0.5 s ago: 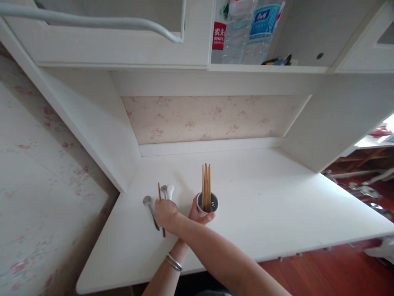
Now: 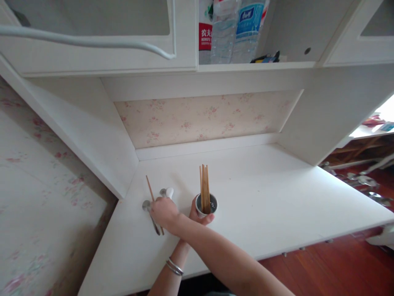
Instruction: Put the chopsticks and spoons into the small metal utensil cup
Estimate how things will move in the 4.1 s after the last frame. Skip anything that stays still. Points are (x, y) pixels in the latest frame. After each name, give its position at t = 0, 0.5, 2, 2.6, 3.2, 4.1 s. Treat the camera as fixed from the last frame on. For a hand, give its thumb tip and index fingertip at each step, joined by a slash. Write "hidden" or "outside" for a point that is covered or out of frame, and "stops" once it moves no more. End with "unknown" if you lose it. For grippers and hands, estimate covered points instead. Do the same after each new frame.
single wooden chopstick: (155, 205) (210, 176) hidden hidden hidden hidden
metal spoon with wide patterned handle: (151, 217) (151, 217) (151, 217) (152, 217) (154, 199) (204, 198)
right hand: (153, 210)/(151, 212) (208, 187)/(213, 171) (206, 221)/(213, 189) (207, 218)/(211, 196) stops

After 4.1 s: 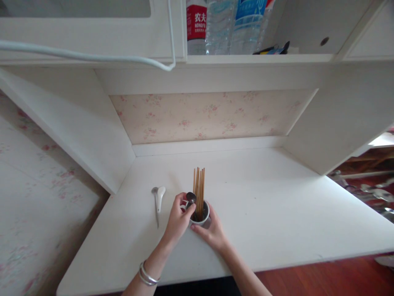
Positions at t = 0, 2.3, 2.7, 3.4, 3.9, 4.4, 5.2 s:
small metal utensil cup: (201, 215) (189, 214) (193, 214) (194, 214) (197, 217) (199, 215) (199, 215)
metal spoon with wide patterned handle: (192, 203) (183, 201) (186, 203) (188, 202) (190, 204) stops
metal spoon with slim handle: (156, 207) (190, 204) (210, 200) (205, 202) stops
white ceramic soup spoon: (160, 197) (160, 197) (160, 197) (160, 197) (160, 197) (163, 196) (179, 188)
left hand: (195, 203)/(189, 195) (197, 223)/(194, 200) (201, 225)/(193, 199) (201, 224)/(193, 199) (198, 233)/(190, 203) (166, 193)/(162, 187) (177, 185)/(176, 182)
right hand: (193, 226)/(201, 201) (189, 203)/(198, 200) (213, 194)/(224, 189) (203, 200)/(204, 195) (198, 224)/(201, 200) stops

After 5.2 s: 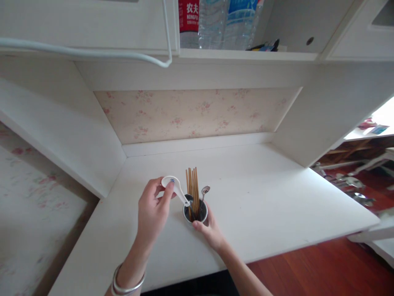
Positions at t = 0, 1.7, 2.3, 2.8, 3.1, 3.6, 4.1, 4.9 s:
small metal utensil cup: (196, 213) (203, 208) (250, 167) stops
bunch of wooden chopsticks: (193, 192) (202, 181) (261, 147) stops
metal spoon with wide patterned handle: (190, 204) (197, 195) (251, 154) stops
metal spoon with slim handle: (203, 197) (212, 190) (265, 157) stops
white ceramic soup spoon: (175, 188) (205, 202) (256, 161) stops
right hand: (195, 222)/(197, 199) (201, 219)/(206, 195) (247, 167)/(255, 161) unknown

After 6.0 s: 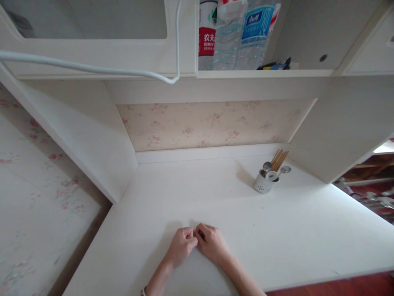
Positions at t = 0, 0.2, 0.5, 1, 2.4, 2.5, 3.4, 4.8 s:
small metal utensil cup: (263, 182) (263, 182) (263, 182) (263, 182) (264, 180) (264, 180) (200, 248) (199, 261)
bunch of wooden chopsticks: (278, 161) (278, 161) (278, 161) (278, 161) (276, 160) (276, 160) (181, 207) (178, 228)
metal spoon with wide patterned handle: (267, 169) (267, 169) (267, 169) (267, 169) (265, 167) (265, 167) (184, 221) hidden
metal spoon with slim handle: (281, 173) (281, 173) (281, 173) (281, 173) (280, 170) (280, 170) (190, 210) hidden
white ceramic soup spoon: (272, 176) (272, 176) (272, 176) (272, 176) (269, 175) (269, 175) (195, 221) hidden
left hand: (193, 241)/(187, 241) (193, 240)/(187, 240) (193, 239)/(187, 240) (194, 238)/(187, 240) (198, 231)/(188, 239) (199, 231)/(189, 239) (179, 197)/(184, 192) (174, 191)/(170, 191)

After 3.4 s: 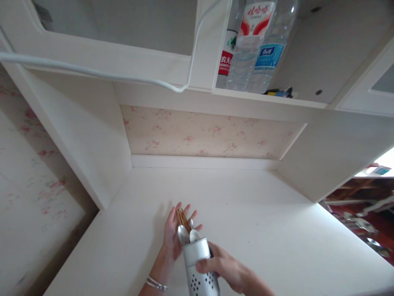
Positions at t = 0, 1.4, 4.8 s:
small metal utensil cup: (201, 268) (201, 283) (221, 246)
bunch of wooden chopsticks: (184, 221) (177, 244) (160, 188)
metal spoon with slim handle: (191, 224) hidden (172, 185)
white ceramic soup spoon: (195, 236) hidden (170, 175)
left hand: (177, 207)/(181, 202) (172, 201)/(167, 200) (164, 177)/(164, 178)
right hand: (200, 270)/(192, 253) (208, 291)/(192, 279) (215, 266)/(208, 254)

